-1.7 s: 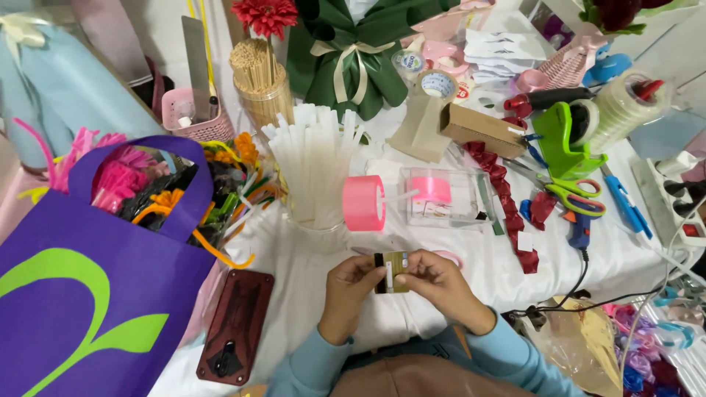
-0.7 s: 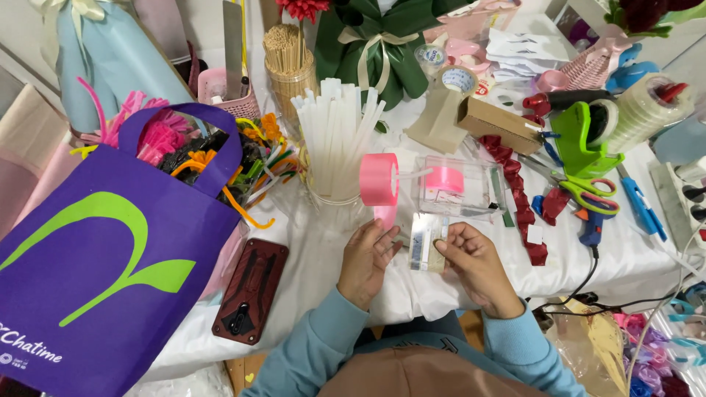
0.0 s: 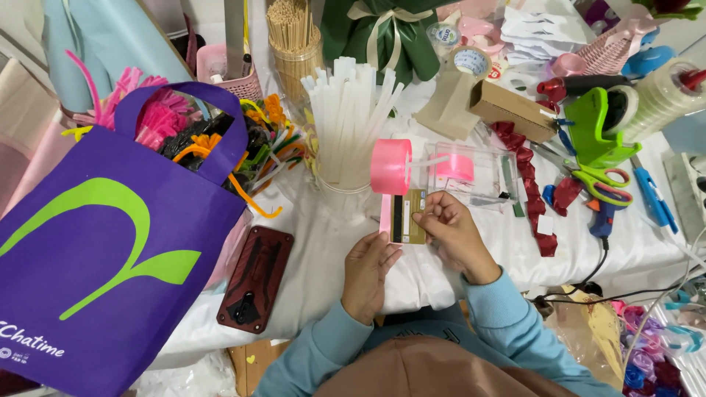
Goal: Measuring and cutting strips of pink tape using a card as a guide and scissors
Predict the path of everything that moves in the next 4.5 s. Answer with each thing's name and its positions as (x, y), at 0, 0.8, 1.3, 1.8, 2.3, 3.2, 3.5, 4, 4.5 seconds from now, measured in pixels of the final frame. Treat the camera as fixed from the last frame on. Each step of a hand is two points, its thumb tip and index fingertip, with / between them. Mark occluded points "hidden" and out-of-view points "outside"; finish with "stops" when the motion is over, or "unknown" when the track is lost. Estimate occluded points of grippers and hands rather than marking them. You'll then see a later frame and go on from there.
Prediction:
gold card with black stripe: (408, 216) (398, 219) (399, 219) (399, 219) (398, 219) (398, 227) (399, 230) stops
pink-handled scissors: (457, 220) (457, 220) (457, 220) (457, 220) (457, 220) (437, 235) (485, 231) (464, 212) (458, 208)
left hand: (385, 235)/(385, 234) (396, 216)/(394, 211) (400, 216)/(396, 211) (397, 218)/(394, 212) (396, 218)/(393, 212) (396, 224)/(394, 221) (393, 228)/(392, 226) stops
right hand: (414, 214)/(424, 204) (401, 220)/(410, 206) (398, 225)/(405, 209) (397, 224)/(404, 209) (397, 222)/(404, 209) (452, 258)/(454, 237) (511, 252)/(500, 257) (511, 240)/(481, 232) (491, 236)/(475, 224)

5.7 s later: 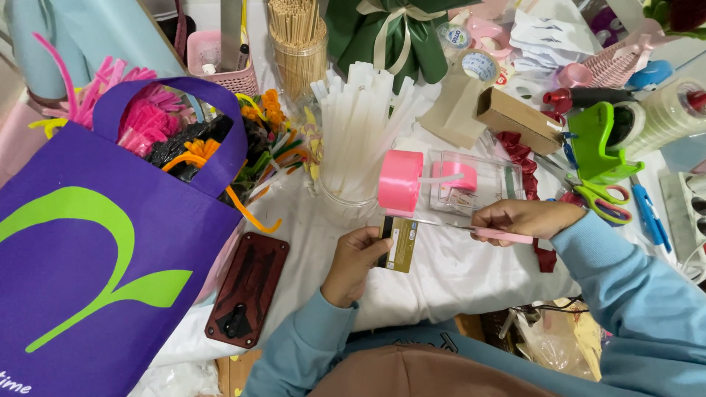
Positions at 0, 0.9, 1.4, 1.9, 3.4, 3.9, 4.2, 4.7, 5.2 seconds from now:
gold card with black stripe: (397, 244) (396, 245) (396, 253) (419, 265) (393, 242) (402, 250) (432, 259) (445, 269) (425, 255)
pink-handled scissors: (469, 228) (468, 230) (440, 256) (458, 251) stops
cut strip of pink tape: hidden hidden hidden hidden (444, 163) (456, 178) stops
left hand: (396, 240)/(391, 237) (393, 241)/(386, 237) (397, 252)/(394, 246) (413, 265)/(413, 258) (385, 241)/(383, 238) (394, 251)/(391, 249) (403, 244)/(401, 230) (393, 206)/(395, 203) (388, 236)/(388, 236)
right hand: (493, 250)/(478, 241) (490, 245)/(482, 240) (443, 273)/(448, 252) (440, 274)/(434, 249) (449, 174)/(449, 172) (450, 239)/(447, 222) (430, 265)/(431, 256) (449, 273)/(438, 265) (428, 259)/(435, 248)

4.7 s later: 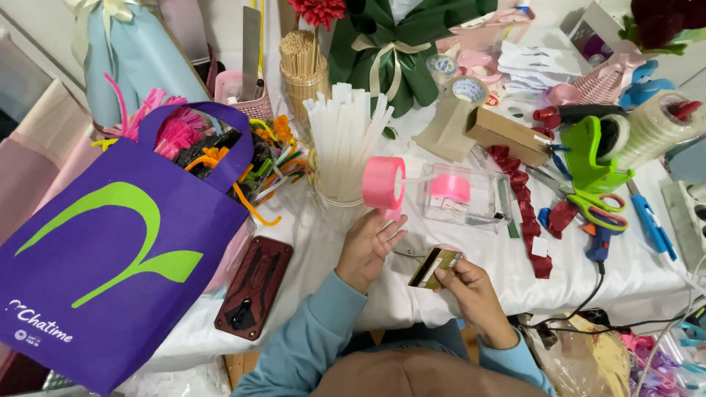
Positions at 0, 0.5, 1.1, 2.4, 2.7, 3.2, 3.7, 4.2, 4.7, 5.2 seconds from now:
gold card with black stripe: (435, 268) (412, 252) (391, 238) (392, 240) stops
pink-handled scissors: (417, 255) (417, 255) (417, 255) (417, 255) (419, 255) (422, 256) (474, 255) (466, 230) (441, 221) (435, 217)
left hand: (384, 208)/(387, 207) (383, 239)/(383, 239) (368, 251)/(377, 257) (391, 237)/(388, 229) (390, 237)/(387, 228) (388, 240)/(385, 234) stops
right hand: (438, 271)/(429, 264) (415, 255)/(422, 245) (395, 240)/(402, 228) (390, 247)/(396, 234) (397, 250)/(404, 227) (441, 278)/(439, 253) (511, 285)/(493, 274) (495, 253)/(486, 248) (474, 241)/(468, 240) (472, 237)/(470, 239)

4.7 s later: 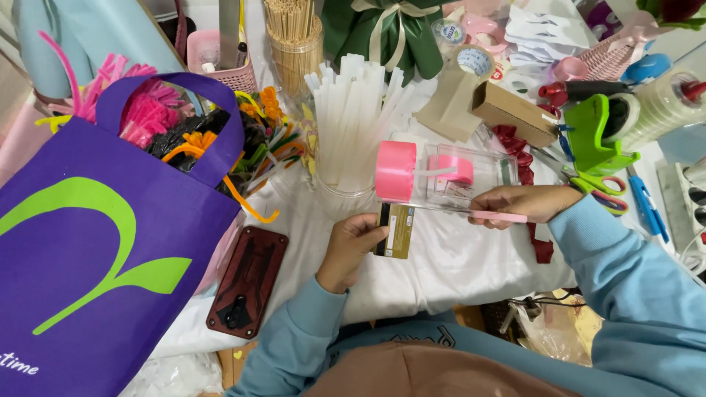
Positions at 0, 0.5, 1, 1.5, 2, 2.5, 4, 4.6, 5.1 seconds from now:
gold card with black stripe: (394, 230) (392, 229) (390, 230) (387, 237) (415, 245) (409, 239) (389, 235) (419, 273) (428, 254)
pink-handled scissors: (463, 212) (461, 210) (461, 213) (438, 239) (362, 228) stops
cut strip of pink tape: hidden hidden hidden hidden hidden (425, 242) (448, 166) stops
left hand: (392, 228)/(389, 223) (391, 226)/(387, 221) (391, 227)/(388, 221) (382, 235)/(378, 230) (406, 245)/(405, 238) (401, 241)/(399, 230) (378, 237)/(373, 231) (387, 198)/(395, 198) (385, 201)/(384, 205)
right hand: (482, 225)/(475, 223) (480, 221)/(476, 223) (481, 224)/(479, 224) (455, 261)/(461, 245) (441, 254)/(430, 235) (431, 243)/(427, 237) (474, 169)/(468, 170) (420, 279)/(427, 277) (435, 261)/(441, 248)

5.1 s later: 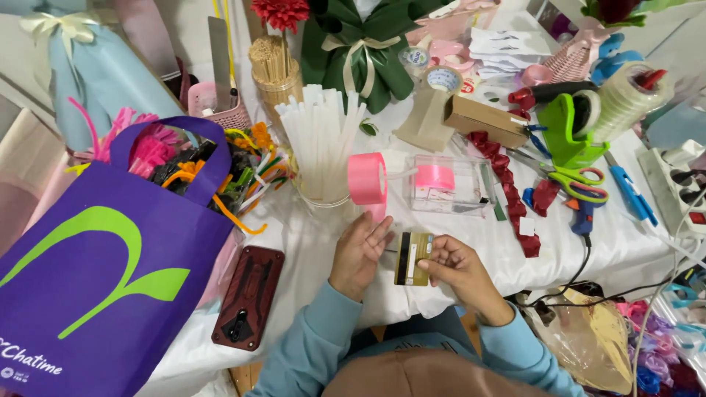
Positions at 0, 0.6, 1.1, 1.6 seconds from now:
gold card with black stripe: (414, 259) (374, 238) (375, 232) (381, 235)
left hand: (370, 214)/(370, 218) (366, 251)/(368, 249) (359, 249)/(363, 248) (360, 254)/(363, 249)
right hand: (420, 264)/(425, 252) (378, 242)/(389, 232) (378, 233)/(384, 220) (386, 239)/(392, 230)

